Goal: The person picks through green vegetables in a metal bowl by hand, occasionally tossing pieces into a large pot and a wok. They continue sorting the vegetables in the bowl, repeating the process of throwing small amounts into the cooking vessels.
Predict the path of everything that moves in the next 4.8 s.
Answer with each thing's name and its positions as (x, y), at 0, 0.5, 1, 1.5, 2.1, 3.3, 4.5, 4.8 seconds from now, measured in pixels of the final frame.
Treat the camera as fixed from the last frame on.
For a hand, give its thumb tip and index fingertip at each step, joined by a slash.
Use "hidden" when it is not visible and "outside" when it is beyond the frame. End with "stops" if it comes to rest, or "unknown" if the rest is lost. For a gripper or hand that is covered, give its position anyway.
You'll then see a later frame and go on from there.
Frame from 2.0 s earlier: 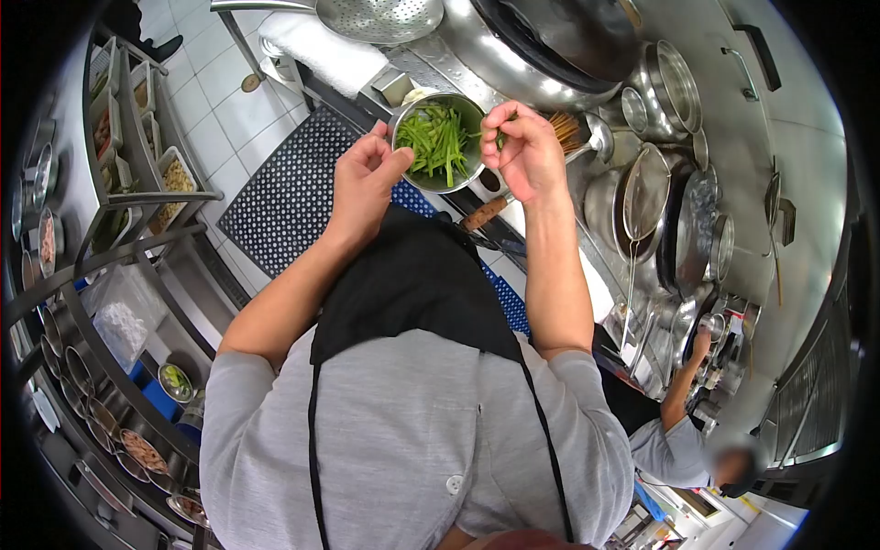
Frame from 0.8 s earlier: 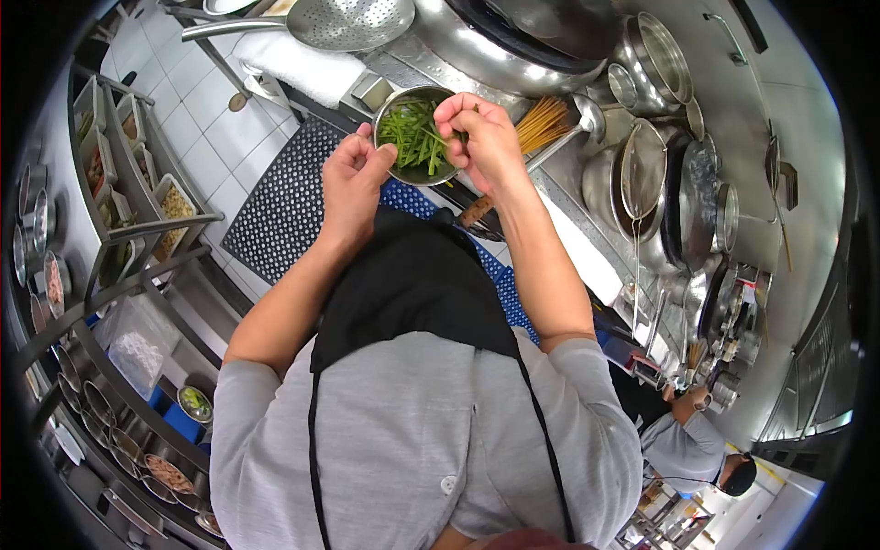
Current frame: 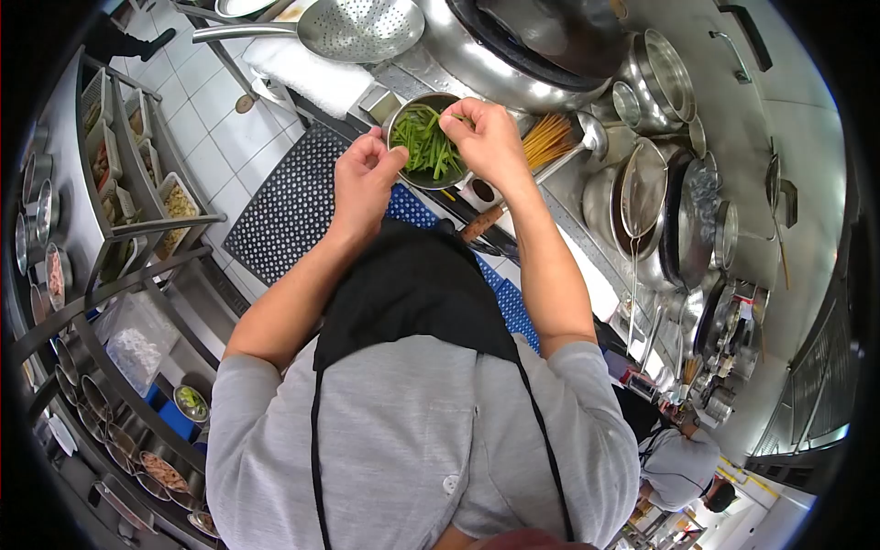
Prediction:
metal bowl of green vegetables: (432, 140) (457, 131) (492, 142) (498, 143) (506, 138) (521, 102) (495, 93) (479, 64)
small bunch of green vegetable stalks: (494, 145) (512, 138) (550, 142) (555, 134) (562, 125) hidden hidden hidden
left hand: (403, 148)/(388, 163) (424, 137)/(406, 153) (462, 149)/(445, 159) (473, 160)/(456, 172) (480, 146)/(463, 159) (516, 113)/(505, 101) (477, 106)/(473, 117) (450, 78)/(441, 89)
right hand: (445, 123)/(446, 122) (530, 113)/(542, 134) (551, 149)/(560, 139) (488, 136)/(487, 134) (542, 111)/(532, 119) (766, 150)/(757, 143) (741, 107)/(743, 98) (694, 87)/(686, 73)

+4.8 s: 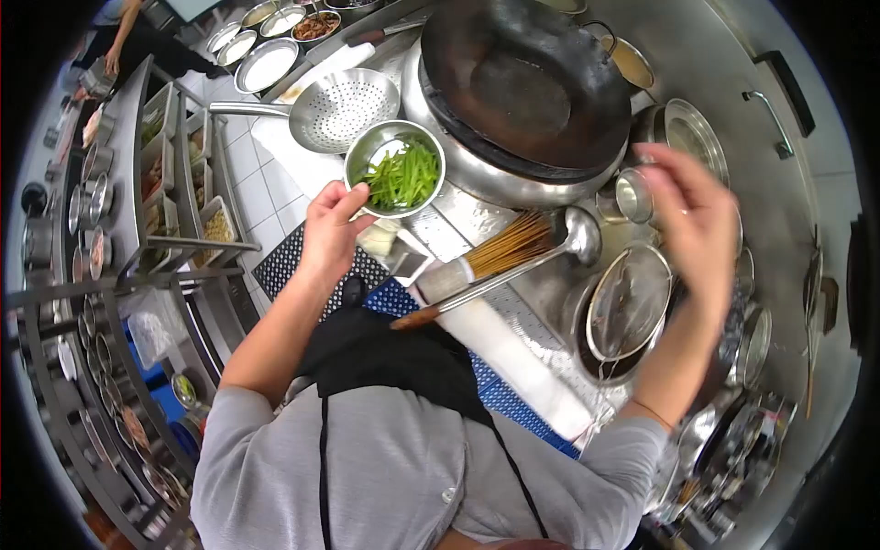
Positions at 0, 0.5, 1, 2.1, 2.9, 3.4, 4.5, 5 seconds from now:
metal bowl of green vegetables: (395, 169) (333, 231) (320, 204) (299, 156) (294, 153) (289, 156) (299, 168) (296, 159)
left hand: (361, 187)/(348, 200) (297, 221)/(320, 192) (295, 224)/(311, 185) (277, 166)/(265, 173) (281, 169)/(270, 176) (280, 174)/(269, 181) (288, 184)/(280, 191) (286, 176)/(275, 184)
right hand: (649, 174)/(644, 151) (344, 194)/(339, 178) (339, 215)/(355, 202) (328, 168)/(339, 156) (307, 153)/(309, 142) (306, 155)/(308, 151) (300, 159)/(302, 153) (313, 139)/(313, 144)

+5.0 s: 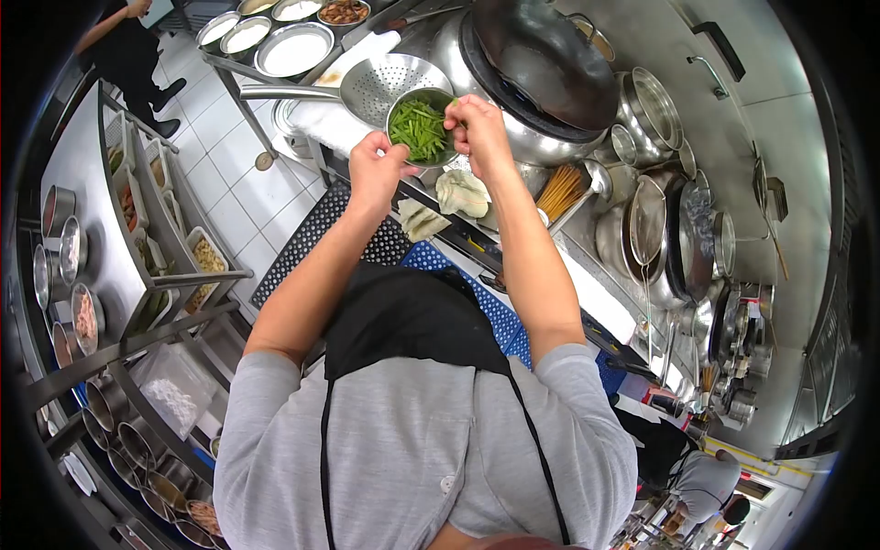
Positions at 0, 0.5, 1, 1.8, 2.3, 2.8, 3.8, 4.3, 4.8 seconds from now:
small bunch of green vegetable stalks: (454, 106) hidden hidden hidden (472, 135) (471, 136) (467, 137) hidden hidden
left hand: (406, 145)/(397, 153) (411, 150)/(402, 158) (406, 153)/(398, 159) (412, 153)/(402, 168) stops
right hand: (450, 106)/(452, 112) (433, 126)/(428, 120) (441, 118)/(438, 121) (441, 134)/(441, 136) (465, 128)/(462, 120) (445, 151)/(445, 148) (475, 111)/(470, 115) (438, 127)/(442, 126) (436, 141)/(433, 134)

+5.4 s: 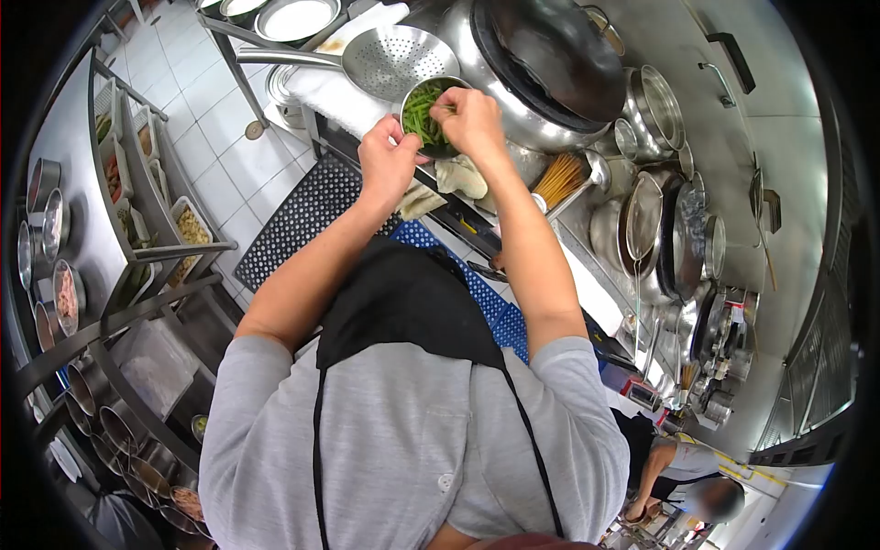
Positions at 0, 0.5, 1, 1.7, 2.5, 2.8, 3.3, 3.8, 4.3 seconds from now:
metal bowl of green vegetables: (435, 115) (436, 118) (436, 119) (444, 118) (445, 122) (437, 117) (450, 123) (446, 124) (453, 119)
right hand: (437, 109)/(439, 106) (445, 111)/(443, 109) (446, 115)/(445, 109) (440, 132)/(443, 128) (447, 101)/(437, 103) (449, 131)/(446, 129) (436, 113)/(435, 106) (457, 100)/(455, 98) (450, 121)/(454, 119)

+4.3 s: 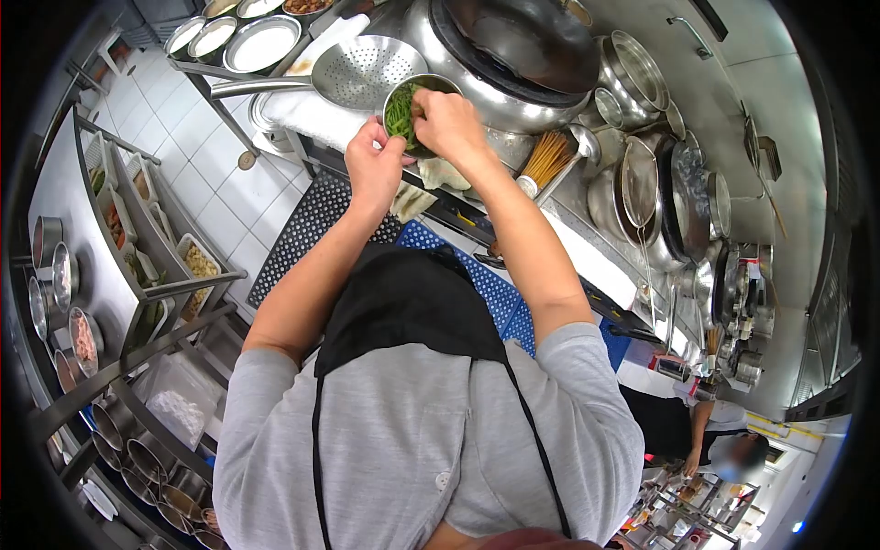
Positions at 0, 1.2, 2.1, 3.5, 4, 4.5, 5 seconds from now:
metal bowl of green vegetables: (419, 114) (408, 116) (404, 95) (402, 113) (413, 110) (431, 115) (459, 113)
small bunch of green vegetable stalks: hidden hidden (483, 100) hidden hidden hidden (520, 109)
left hand: (401, 136)/(391, 152) (392, 137)/(383, 146) (377, 111)/(368, 121) (383, 129)/(379, 137) (392, 126)/(385, 135) (407, 133)/(401, 136) (429, 129)/(421, 133)
right hand: (419, 117)/(423, 115) (431, 86)/(425, 97) (465, 88)/(451, 91) (413, 107)/(407, 103) (421, 93)/(425, 98) (440, 100)/(438, 98) (520, 96)/(511, 88)

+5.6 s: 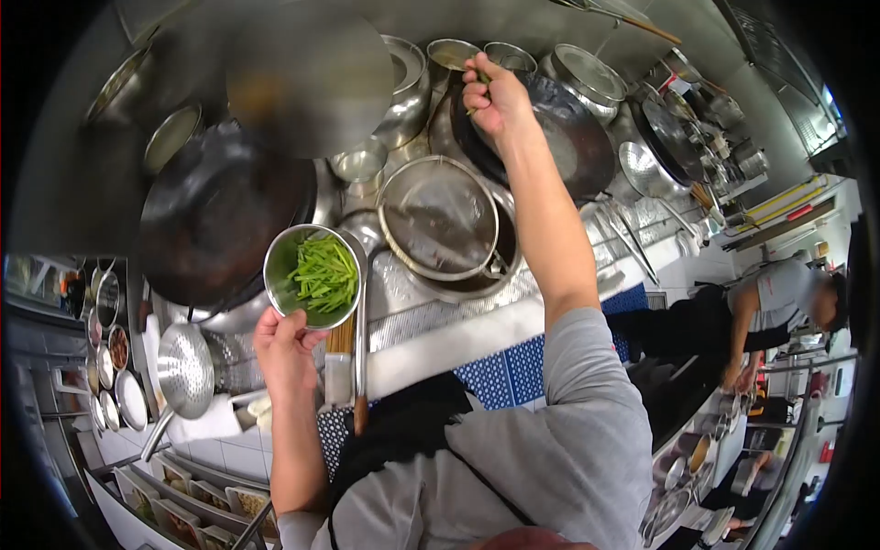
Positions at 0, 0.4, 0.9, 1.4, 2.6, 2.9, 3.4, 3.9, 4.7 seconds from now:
metal bowl of green vegetables: (315, 276) (355, 191) (329, 201) (273, 243) (172, 443) (182, 439) (189, 432) (182, 441) (186, 446)
left hand: (296, 311)/(296, 306) (341, 217)/(340, 202) (319, 221)/(316, 212) (271, 280)/(267, 286) (188, 455)/(193, 468) (196, 451)/(198, 462) (201, 445)/(201, 454) (197, 453)/(200, 465) (200, 458)/(203, 471)
right hand: (479, 54)/(469, 64) outside (461, 21)/(468, 14) (389, 5)/(387, 8) (174, 432)/(170, 424) (170, 421)/(169, 416) (177, 422)/(176, 420) (186, 433)/(189, 427) (178, 433)/(171, 429)

